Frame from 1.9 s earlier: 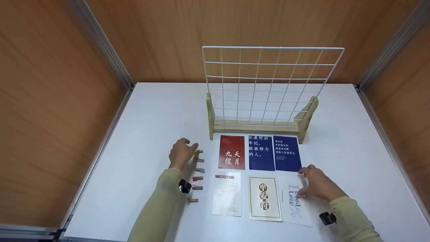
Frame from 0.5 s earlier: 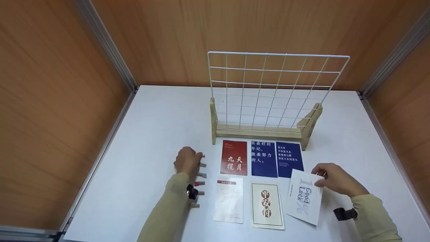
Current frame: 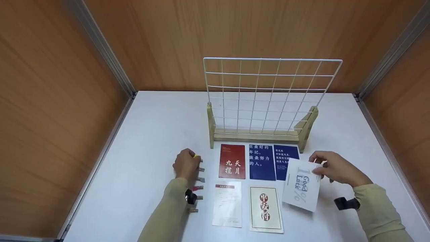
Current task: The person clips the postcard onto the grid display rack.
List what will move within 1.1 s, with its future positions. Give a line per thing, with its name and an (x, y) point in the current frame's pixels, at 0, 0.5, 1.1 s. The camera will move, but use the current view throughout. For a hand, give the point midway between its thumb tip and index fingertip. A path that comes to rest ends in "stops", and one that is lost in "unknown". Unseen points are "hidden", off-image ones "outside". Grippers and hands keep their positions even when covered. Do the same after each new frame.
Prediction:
white Good Luck postcard: (302, 184) (304, 158) (305, 129)
left hand: (193, 158) (195, 156) (200, 151)
right hand: (308, 168) (313, 144) (314, 118)

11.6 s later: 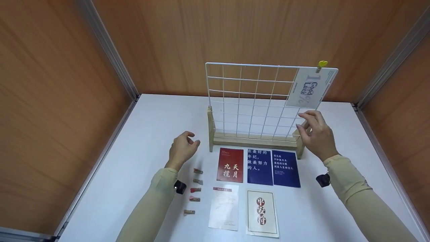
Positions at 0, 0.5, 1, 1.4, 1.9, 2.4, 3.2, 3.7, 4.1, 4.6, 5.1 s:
wooden clip with orange decoration: (198, 171) (198, 171) (198, 171) (198, 171) (199, 173) (199, 171) (200, 163) (200, 161) (202, 161) (201, 157) (199, 159)
left hand: (194, 139) (191, 154) (193, 162) (194, 165) (193, 170) (193, 167) (196, 159) (197, 156) (198, 158) (199, 153) (196, 156)
right hand: (295, 120) (283, 137) (282, 147) (284, 152) (284, 155) (283, 161) (282, 159) (283, 160) (284, 158) (284, 157) (285, 153)

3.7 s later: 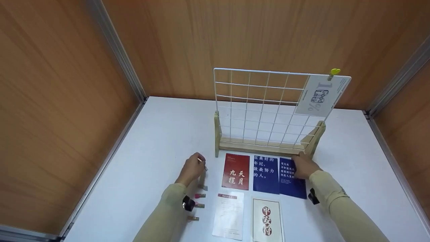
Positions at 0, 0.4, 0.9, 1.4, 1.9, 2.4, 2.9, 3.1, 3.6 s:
navy postcard with small white text: (292, 177) (292, 179) (292, 179) (292, 177) (291, 177) (291, 175) (289, 164) (286, 156) (279, 135)
wooden clip with orange decoration: (205, 166) (207, 166) (206, 162) (204, 165) (202, 164) (204, 158) (211, 149) (214, 142) (221, 136)
left hand: (202, 161) (204, 163) (204, 158) (202, 161) (200, 160) (202, 155) (209, 145) (211, 140) (220, 132)
right hand: (291, 169) (292, 166) (292, 165) (292, 161) (293, 160) (296, 160) (295, 150) (295, 143) (290, 123)

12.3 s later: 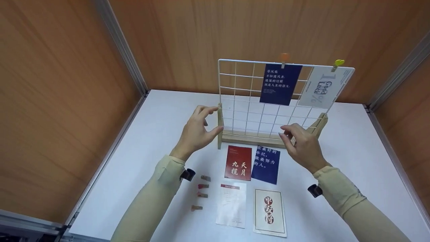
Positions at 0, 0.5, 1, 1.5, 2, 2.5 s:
left hand: (218, 118) (207, 140) (207, 166) (206, 175) (208, 178) (207, 179)
right hand: (278, 132) (267, 158) (267, 178) (269, 190) (271, 196) (270, 196)

